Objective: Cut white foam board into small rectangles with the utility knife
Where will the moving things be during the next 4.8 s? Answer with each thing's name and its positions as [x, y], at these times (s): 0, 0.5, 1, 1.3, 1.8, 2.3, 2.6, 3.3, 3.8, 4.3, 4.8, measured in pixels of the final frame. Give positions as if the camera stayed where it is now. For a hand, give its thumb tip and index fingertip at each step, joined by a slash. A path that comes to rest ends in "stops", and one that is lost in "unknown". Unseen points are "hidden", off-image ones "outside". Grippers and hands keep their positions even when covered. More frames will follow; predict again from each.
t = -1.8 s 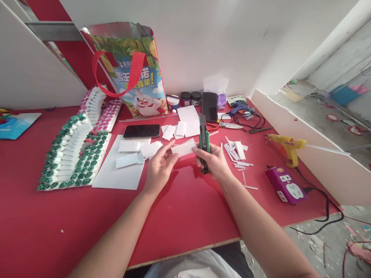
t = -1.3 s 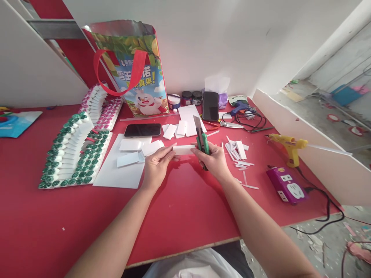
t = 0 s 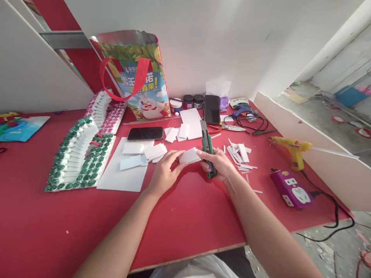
green and black utility knife: [208, 148] [224, 135] [185, 119] [182, 124] [223, 140] [208, 138] [207, 139] [205, 142] [201, 145] stops
white foam template rectangle: [190, 157] [197, 171] [194, 169] [193, 168] [189, 160] [185, 153] [178, 149] [176, 146] [179, 147] [186, 155] [185, 154]
small white foam rectangle: hidden [202, 140] [157, 146] stops
small white foam rectangle: [184, 131] [184, 131] [190, 135] [195, 138] [204, 143] [194, 156] [191, 154] [192, 145] [188, 148] [188, 155] [187, 154]
left hand: [186, 162]/[187, 152] [194, 175]/[196, 166] [193, 176]/[193, 169] [192, 173]/[191, 167] [187, 167]/[186, 158] [185, 158]/[183, 153] [181, 154]/[178, 151] [179, 151]/[176, 150] [182, 154]/[179, 149] [186, 162]/[184, 150] [183, 160]/[183, 148]
right hand: [196, 151]/[202, 156] [208, 136]/[215, 143] [183, 134]/[184, 129] [184, 138]/[186, 129] [211, 141]/[219, 145] [198, 152]/[200, 147] [196, 151]/[199, 148] [193, 148]/[198, 149] [189, 151]/[194, 154] [196, 146]/[200, 152] [193, 150]/[197, 155]

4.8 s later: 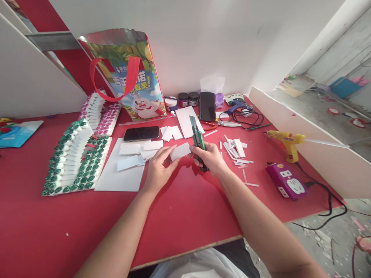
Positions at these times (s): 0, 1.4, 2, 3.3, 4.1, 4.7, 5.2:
green and black utility knife: [198, 141] [198, 142] [197, 144] [190, 149] stops
white foam template rectangle: [181, 151] [182, 151] [182, 159] stops
small white foam rectangle: [183, 151] [184, 151] [184, 160] stops
left hand: [179, 157]/[179, 146] [177, 156]/[179, 146] [182, 161]/[185, 161] stops
right hand: [189, 147]/[193, 152] [186, 150]/[193, 153] [193, 155]/[197, 157] [191, 162]/[193, 159] stops

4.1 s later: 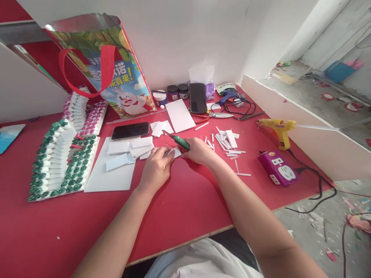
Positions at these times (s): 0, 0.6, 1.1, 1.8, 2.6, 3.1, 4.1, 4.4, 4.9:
white foam template rectangle: [174, 153] [174, 153] [174, 154] [174, 154] [168, 154] [169, 153] [168, 154] stops
small white foam rectangle: [176, 154] [176, 154] [176, 155] [176, 155] [170, 156] [171, 154] [169, 155] stops
left hand: [170, 157]/[179, 153] [167, 157]/[178, 153] [169, 156]/[178, 154] [169, 156]/[177, 153] [160, 156]/[167, 147] [158, 160]/[159, 150] [158, 161]/[162, 148] [157, 161]/[164, 153] [157, 159]/[163, 154]
right hand: [183, 156]/[184, 152] [183, 156]/[184, 153] [184, 156]/[185, 154] [182, 157]/[186, 153] [175, 156]/[176, 151] [174, 154]/[177, 148] [174, 155]/[177, 151] stops

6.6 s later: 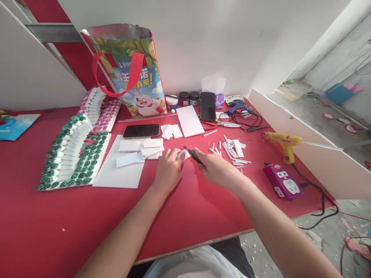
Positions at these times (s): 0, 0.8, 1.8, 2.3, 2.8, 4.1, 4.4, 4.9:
green and black utility knife: [195, 156] [194, 158] [203, 149] [197, 143] [199, 135] [199, 137] stops
left hand: [177, 159]/[187, 155] [178, 159]/[186, 154] [177, 161]/[187, 154] [178, 160]/[186, 156] [176, 161]/[185, 154] [177, 154]/[181, 142] [178, 155]/[179, 146] [177, 153]/[178, 144]
right hand: [202, 166]/[195, 156] [209, 170]/[199, 161] [200, 157]/[204, 159] [196, 156]/[199, 154] [199, 148]/[199, 145] [186, 152]/[194, 147] [185, 153]/[194, 149] [187, 149]/[190, 150]

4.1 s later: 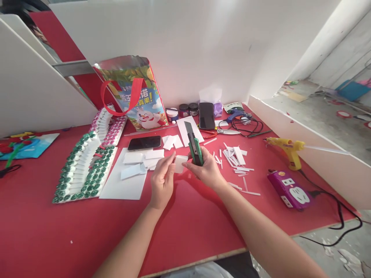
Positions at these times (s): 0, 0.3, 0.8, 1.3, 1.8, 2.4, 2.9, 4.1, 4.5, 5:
green and black utility knife: [195, 148] [195, 148] [194, 148] [193, 149] [190, 150] [188, 153] [185, 159] [190, 153] [190, 152] [197, 156]
white foam template rectangle: [180, 164] [179, 167] [181, 167] [180, 167] [179, 167] [180, 170] [180, 172] [175, 164] [175, 164] [182, 168]
small white foam rectangle: [180, 164] [179, 168] [181, 167] [181, 168] [180, 168] [181, 171] [181, 173] [175, 164] [176, 165] [183, 169]
left hand: [174, 165]/[178, 153] [175, 165]/[177, 156] [175, 163]/[176, 155] [176, 164]/[181, 154] [176, 167]/[177, 157] [177, 167]/[179, 161] [178, 168]/[178, 165] [168, 161]/[166, 154] [169, 162]/[168, 155] [176, 172]/[179, 166]
right hand: [183, 162]/[191, 157] [181, 163]/[191, 159] [184, 159]/[187, 160] [184, 158]/[186, 161] [182, 162]/[185, 162] [182, 163]/[184, 164] [180, 167]/[182, 168] [179, 165]/[185, 167] [181, 164]/[187, 165] [188, 166]/[200, 167]

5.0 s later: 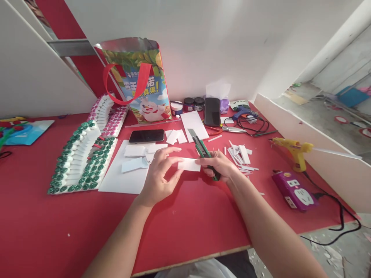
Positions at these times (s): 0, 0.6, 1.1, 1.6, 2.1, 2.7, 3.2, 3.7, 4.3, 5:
green and black utility knife: [204, 153] [199, 159] [201, 159] [205, 167] [200, 170] [199, 173] [206, 185] [217, 177] [206, 146] [205, 149]
white foam template rectangle: [189, 164] [195, 175] [192, 173] [190, 169] [190, 168] [189, 169] [189, 169] [187, 164] [188, 160] [190, 157]
small white foam rectangle: [190, 165] [196, 176] [193, 174] [191, 170] [191, 169] [191, 170] [190, 170] [189, 165] [189, 161] [190, 158]
left hand: [182, 168]/[186, 162] [189, 175]/[194, 179] [186, 175]/[191, 176] [188, 171]/[191, 172] [186, 172]/[190, 172] [183, 172]/[190, 170] [183, 173]/[192, 172] [185, 168]/[189, 157] [184, 166]/[187, 147] [176, 155]/[182, 147]
right hand: [195, 162]/[206, 164] [194, 171]/[205, 174] [194, 163]/[205, 168] [213, 177]/[206, 160] [209, 182]/[203, 164] [211, 188]/[204, 167] [221, 207]/[210, 181] [225, 189]/[218, 177] [200, 148]/[206, 150] [196, 154]/[206, 157]

